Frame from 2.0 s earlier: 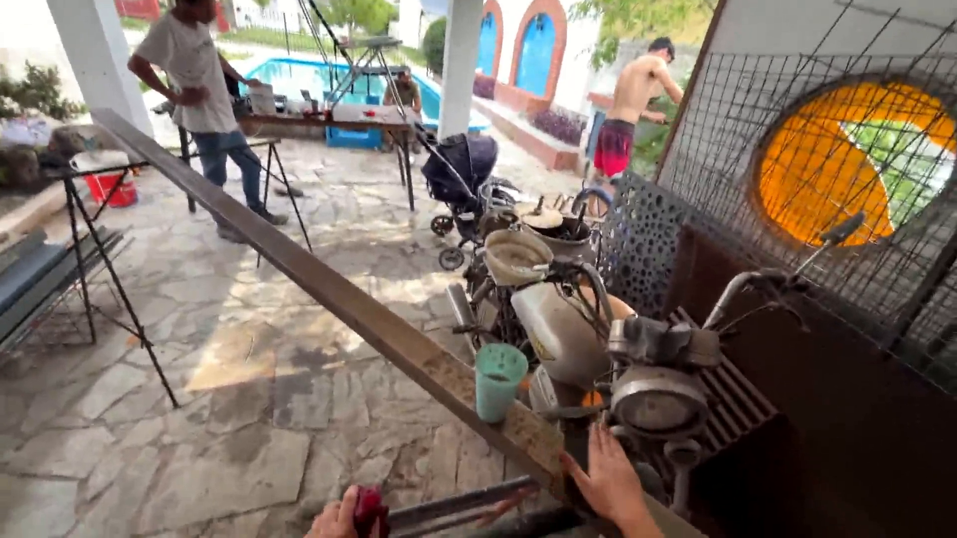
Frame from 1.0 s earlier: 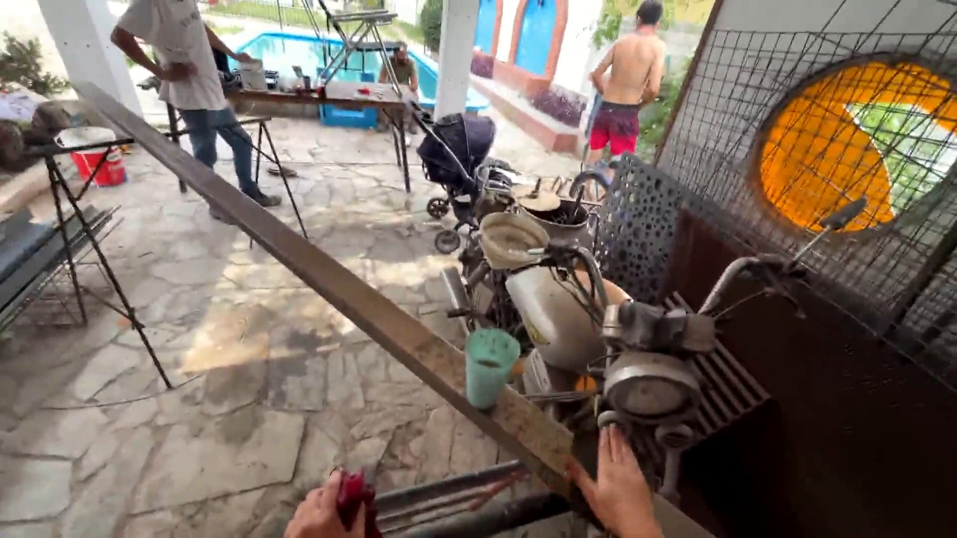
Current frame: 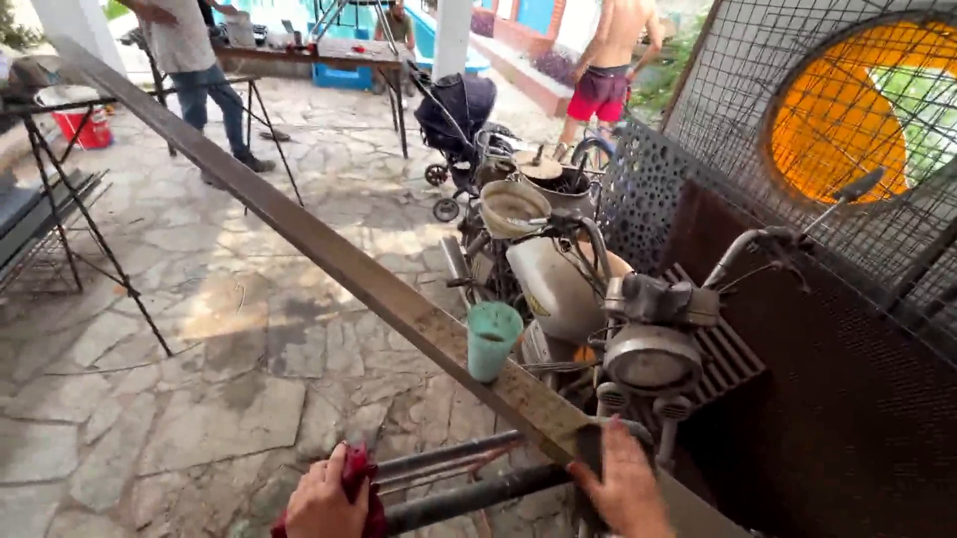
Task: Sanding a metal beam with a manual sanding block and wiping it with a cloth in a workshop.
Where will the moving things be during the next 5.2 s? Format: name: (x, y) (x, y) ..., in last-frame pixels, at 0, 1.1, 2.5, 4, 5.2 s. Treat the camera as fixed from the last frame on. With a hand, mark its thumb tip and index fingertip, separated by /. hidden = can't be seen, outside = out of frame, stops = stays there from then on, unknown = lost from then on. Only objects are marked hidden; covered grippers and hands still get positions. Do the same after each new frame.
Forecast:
dark sanding pad: (604, 460) (587, 440) (590, 442) (581, 432) (585, 428)
right hand: (567, 463)/(604, 417) (547, 435)/(590, 401) (557, 442)/(597, 407) (546, 425)/(593, 398) (552, 424)/(594, 395)

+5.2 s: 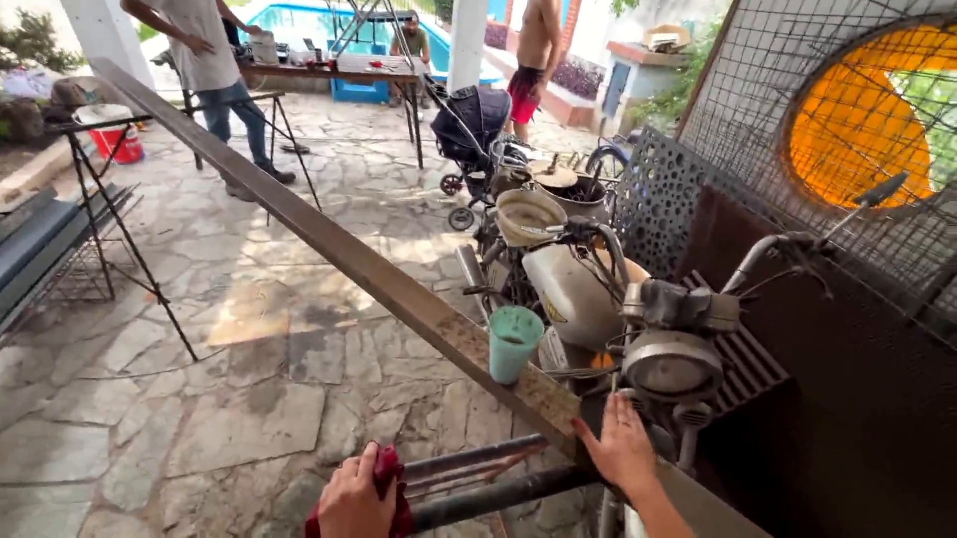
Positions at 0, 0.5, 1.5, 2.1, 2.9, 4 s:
dark sanding pad: (606, 429) (617, 450) (608, 460) (608, 443) (602, 429) (631, 446)
right hand: (572, 424)/(613, 396) (582, 453)/(622, 414) (581, 461)/(617, 418) (577, 449)/(612, 409) (572, 432)/(609, 401) (599, 439)/(644, 415)

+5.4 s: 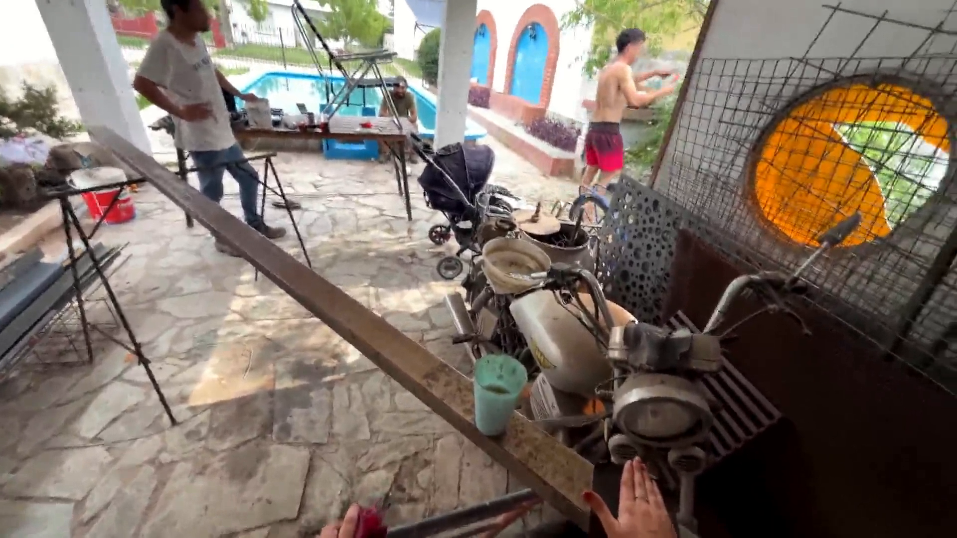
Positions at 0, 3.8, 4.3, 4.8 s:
dark sanding pad: (621, 490) (580, 476) (577, 457) (576, 471)
right hand: (582, 487)/(628, 460) (544, 484)/(580, 441) (547, 456)/(585, 424) (550, 464)/(574, 429)

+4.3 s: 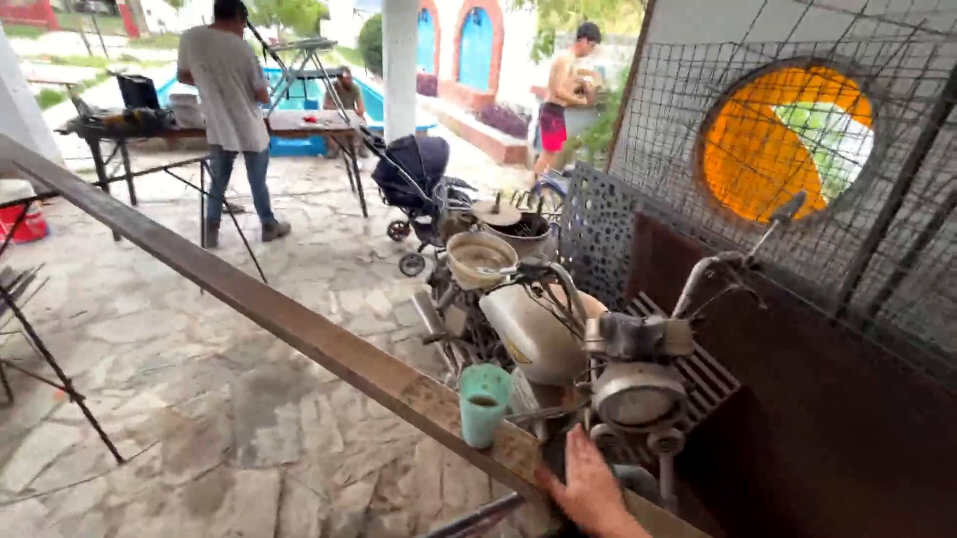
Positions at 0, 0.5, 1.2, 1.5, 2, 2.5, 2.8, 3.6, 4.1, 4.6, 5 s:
dark sanding pad: (568, 466) (570, 484) (561, 495) (597, 484) (583, 518) outside (614, 516) (582, 503) (545, 514) (571, 476) (555, 465)
right hand: (538, 470)/(573, 430) (544, 481)/(563, 440) (521, 511)/(567, 458) (547, 482)/(600, 446) (529, 530)/(582, 475) outside/(619, 505) (552, 516)/(621, 485) (534, 503)/(597, 468) (498, 526)/(551, 467) (518, 476)/(571, 439) (509, 459)/(564, 431)

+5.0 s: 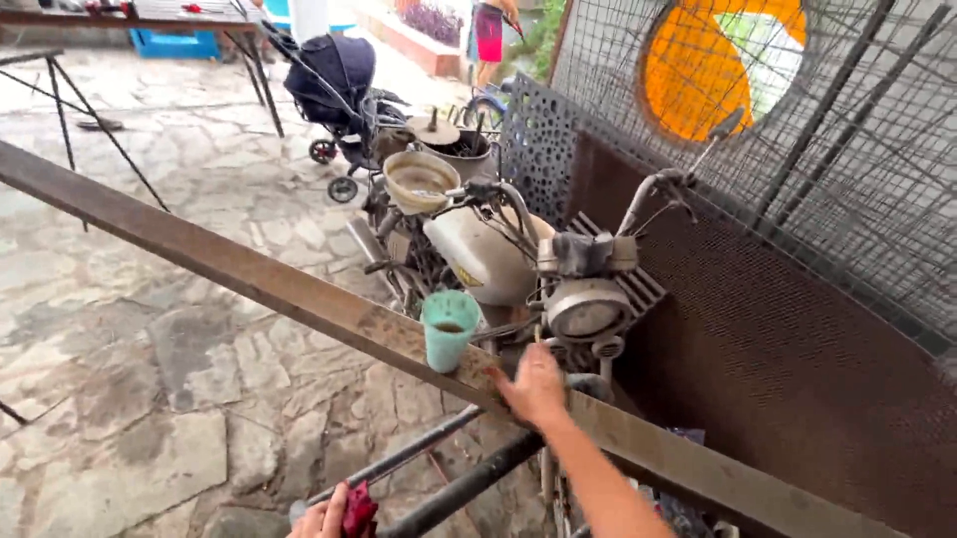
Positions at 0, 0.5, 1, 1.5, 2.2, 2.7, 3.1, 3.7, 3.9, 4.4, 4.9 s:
dark sanding pad: (528, 377) (537, 398) (545, 387) (525, 401) (512, 394) (567, 408) (577, 403) (529, 423) (573, 401) (562, 406) (594, 429)
left hand: (367, 503)/(345, 478) (370, 509)/(345, 478) (367, 521)/(342, 483) stops
right hand: (486, 376)/(533, 346) (487, 401)/(533, 359) (498, 385)/(547, 353) (480, 400)/(527, 362) (470, 393)/(514, 358) (509, 397)/(554, 368) (522, 391)/(566, 366) (484, 426)/(530, 377) (525, 393)/(573, 368) (520, 397)/(570, 370) (550, 422)/(597, 393)

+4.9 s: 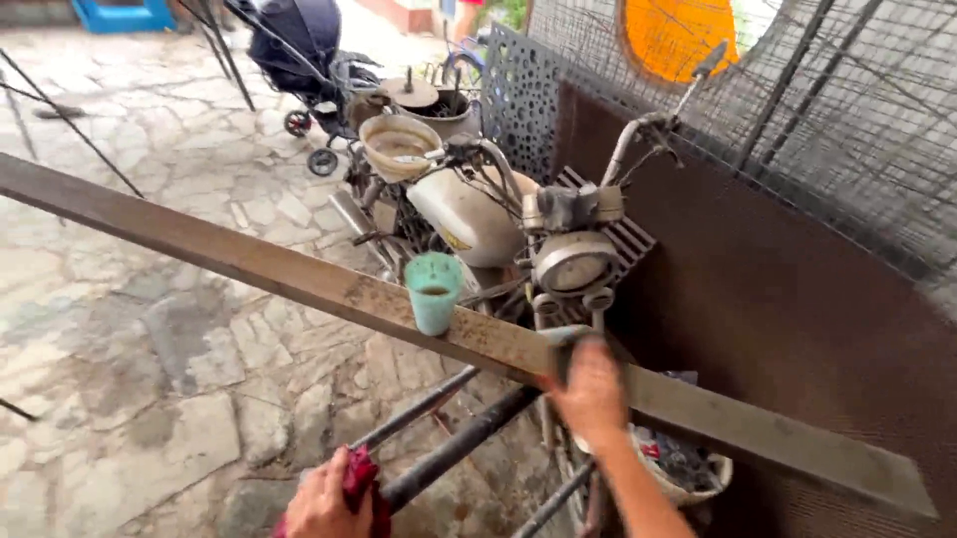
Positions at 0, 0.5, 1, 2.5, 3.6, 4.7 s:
dark sanding pad: (586, 374) (624, 378) (612, 358) (568, 354) (560, 347) (564, 348)
right hand: (543, 371)/(587, 340) (569, 361)/(621, 341) (563, 338)/(618, 325) (519, 343)/(566, 316) stops

